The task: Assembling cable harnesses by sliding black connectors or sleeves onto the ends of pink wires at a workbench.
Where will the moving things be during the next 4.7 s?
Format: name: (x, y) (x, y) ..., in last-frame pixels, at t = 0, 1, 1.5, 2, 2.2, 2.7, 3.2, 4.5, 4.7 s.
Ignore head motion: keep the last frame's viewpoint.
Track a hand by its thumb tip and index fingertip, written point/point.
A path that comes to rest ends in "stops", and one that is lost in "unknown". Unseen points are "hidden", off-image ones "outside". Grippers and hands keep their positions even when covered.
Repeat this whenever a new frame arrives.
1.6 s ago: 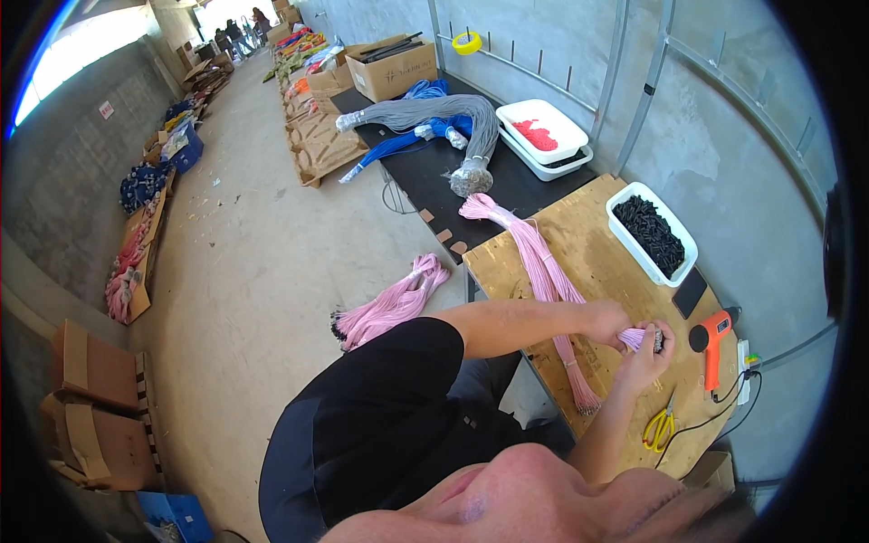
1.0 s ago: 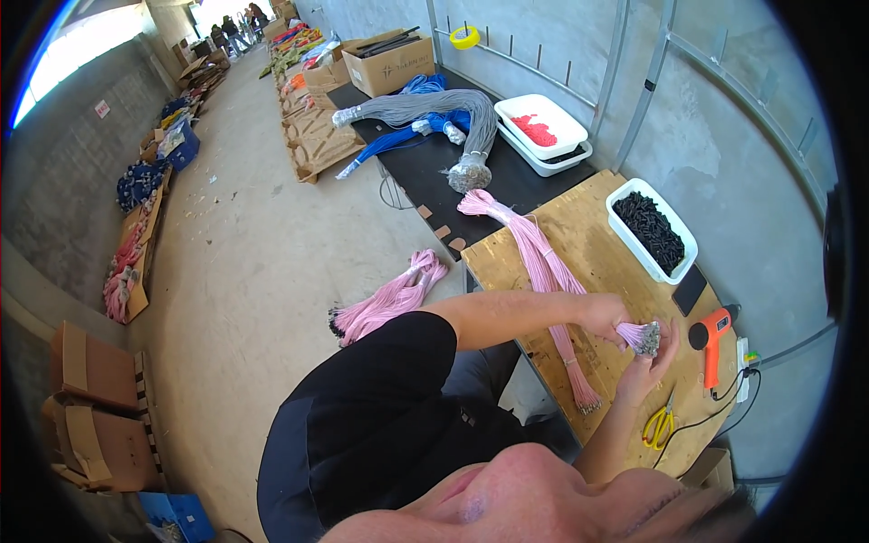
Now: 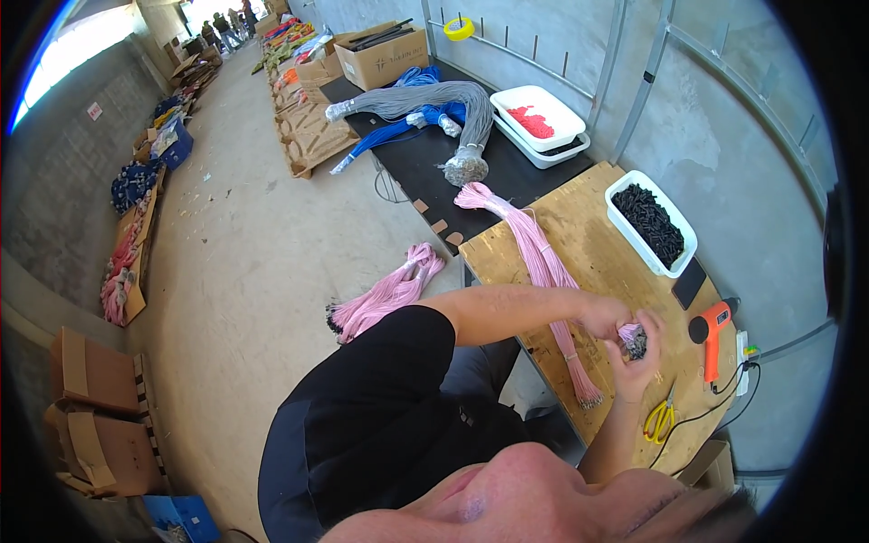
pink wire bundle: (543, 257) (548, 258) (579, 269) (580, 268) (578, 268) (569, 276) (546, 248) stops
left hand: (610, 352)/(618, 346) (601, 326)/(605, 314) (567, 263)/(573, 256) (567, 262)/(570, 256) (563, 263)/(567, 257) (550, 274)/(566, 263) (620, 333)/(630, 318) (624, 346)/(616, 341) (621, 345)/(614, 341)
right hand: (612, 340)/(643, 316) (657, 321)/(660, 320) (658, 327)/(662, 326) (652, 330)/(656, 331) (653, 328)/(657, 329) (655, 331)/(656, 334) (662, 321)/(663, 325) (642, 323)/(648, 327) (638, 324)/(647, 324)

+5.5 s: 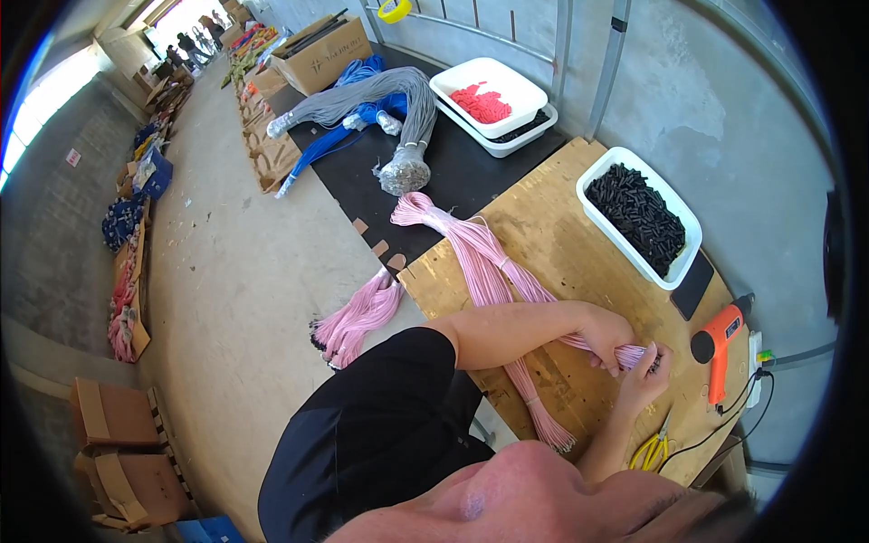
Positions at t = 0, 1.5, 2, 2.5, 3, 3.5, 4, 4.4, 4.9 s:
pink wire bundle: (500, 263) (500, 271) (497, 273) (506, 277) (507, 273) (503, 273) (495, 270) (513, 272) (521, 275)
handful of black sleeves: hidden hidden hidden hidden (646, 199) (654, 196) (695, 250) (650, 373) (650, 366)
left hand: (615, 376)/(606, 366) (618, 364)/(609, 361) (618, 366)/(625, 363) (618, 355)/(616, 358) (614, 354)/(614, 354) (598, 351)/(617, 339) (621, 329)/(619, 331) (628, 336)/(626, 335) (626, 343)/(624, 339)
right hand: (653, 347)/(652, 347) (674, 274)/(684, 257) (604, 206)/(613, 199) (627, 188)/(637, 199) (660, 180)/(657, 187) (666, 188)/(657, 185) (709, 236)/(707, 233) (661, 357)/(655, 353) (639, 351)/(640, 350)

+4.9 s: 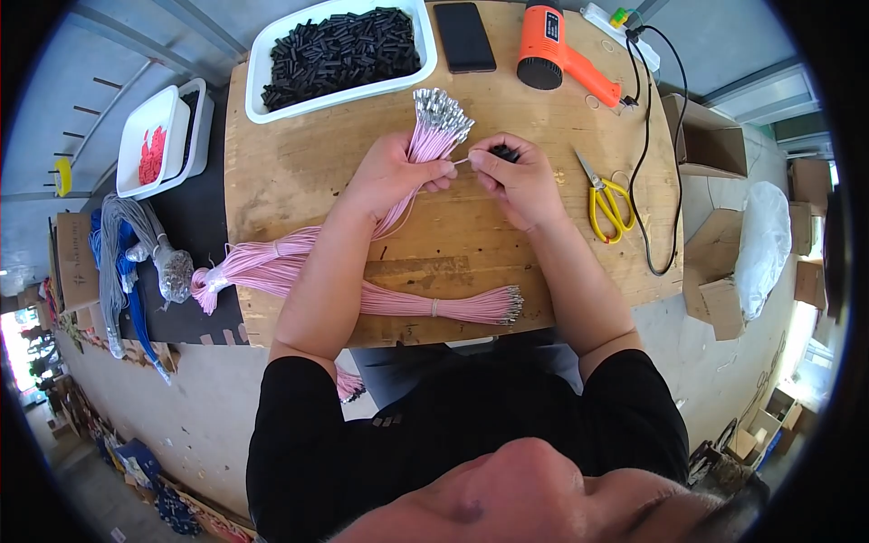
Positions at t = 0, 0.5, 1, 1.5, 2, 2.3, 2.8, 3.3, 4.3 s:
left hand: (451, 166)/(447, 161) (445, 158)/(439, 150) (445, 155)/(439, 147) (444, 155)/(438, 144) (448, 159)/(440, 147) (449, 163)/(443, 150) (447, 160)/(441, 148) (447, 163)/(441, 148) (453, 175)/(447, 160)
right hand: (473, 155)/(474, 153) (494, 148)/(478, 142) (484, 152)/(483, 142) (481, 158)/(478, 146) (479, 160)/(478, 149) (481, 162)/(482, 152) (489, 153)/(488, 142) (490, 143)/(481, 148) (481, 150)/(474, 143)

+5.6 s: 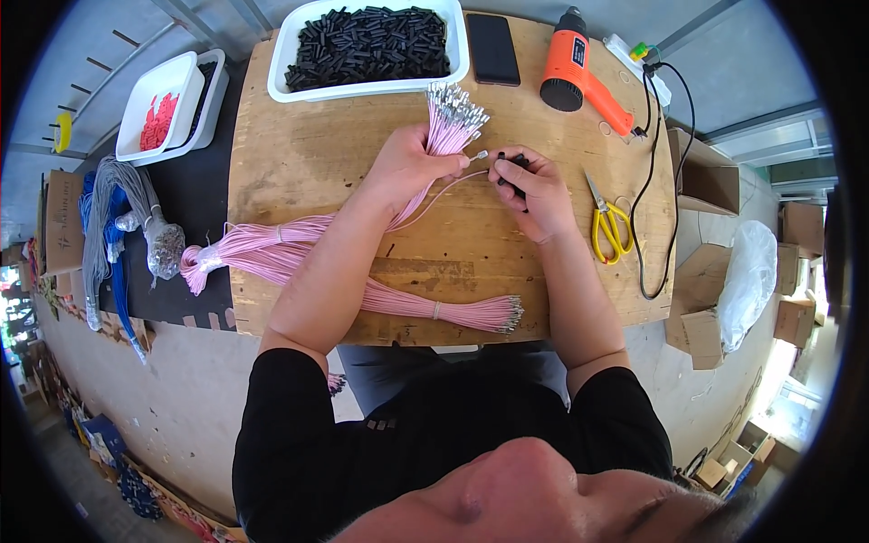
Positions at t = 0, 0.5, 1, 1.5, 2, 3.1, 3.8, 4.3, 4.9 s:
left hand: (465, 161)/(459, 152) (465, 162)/(461, 151) (467, 171)/(463, 160) (468, 175)/(465, 165) (466, 168)/(464, 157) (469, 173)/(464, 161) (470, 184)/(468, 163) (474, 184)/(469, 174) (469, 176)/(467, 168)

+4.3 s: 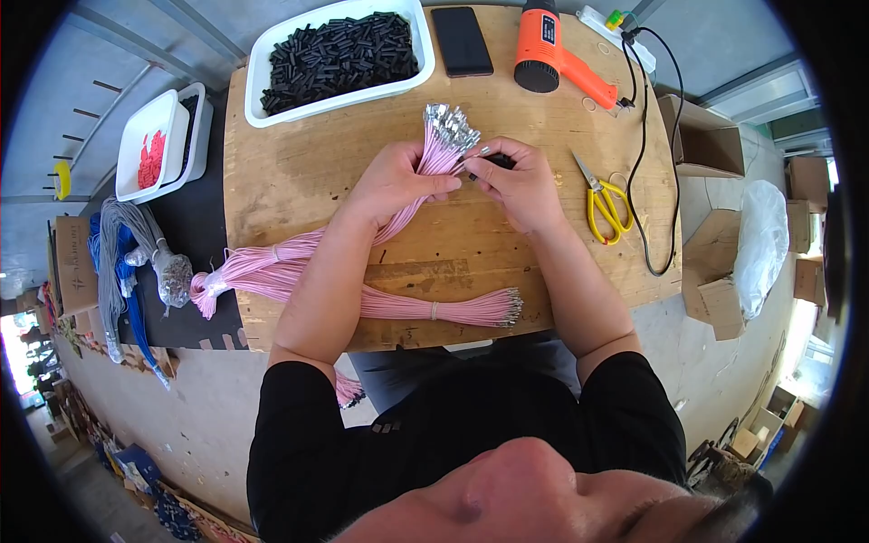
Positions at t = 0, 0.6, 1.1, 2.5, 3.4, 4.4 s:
handful of black sleeves: (498, 162) (503, 160) (515, 172) (517, 154) (516, 155) (496, 172)
left hand: (457, 180)/(452, 171) (452, 173)/(449, 165) (448, 165)/(446, 156) (452, 164)/(450, 161) stops
right hand: (472, 162)/(470, 158) (473, 161)/(472, 154) (502, 140)/(493, 136) (486, 153)/(490, 145) (486, 154)/(493, 152) (490, 149)/(482, 155)

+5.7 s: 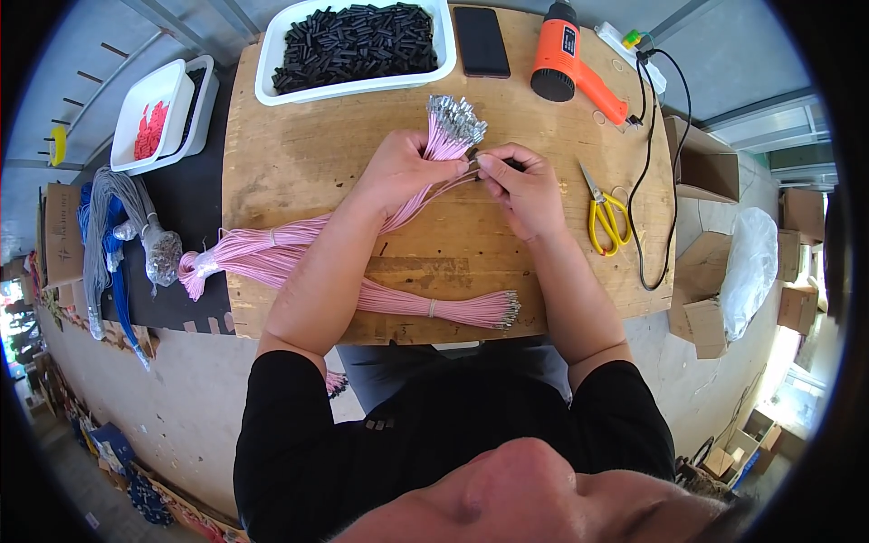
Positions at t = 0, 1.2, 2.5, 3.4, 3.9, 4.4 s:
left hand: (462, 168)/(455, 160) (459, 160)/(456, 159) (461, 165)/(456, 162) (460, 170)/(458, 161) (468, 176)/(467, 172) (464, 176)/(464, 176)
right hand: (486, 159)/(481, 158) (497, 155)/(493, 145) (516, 140)/(505, 146) (519, 138)/(513, 145) (489, 155)/(485, 152) (488, 151)/(485, 150)

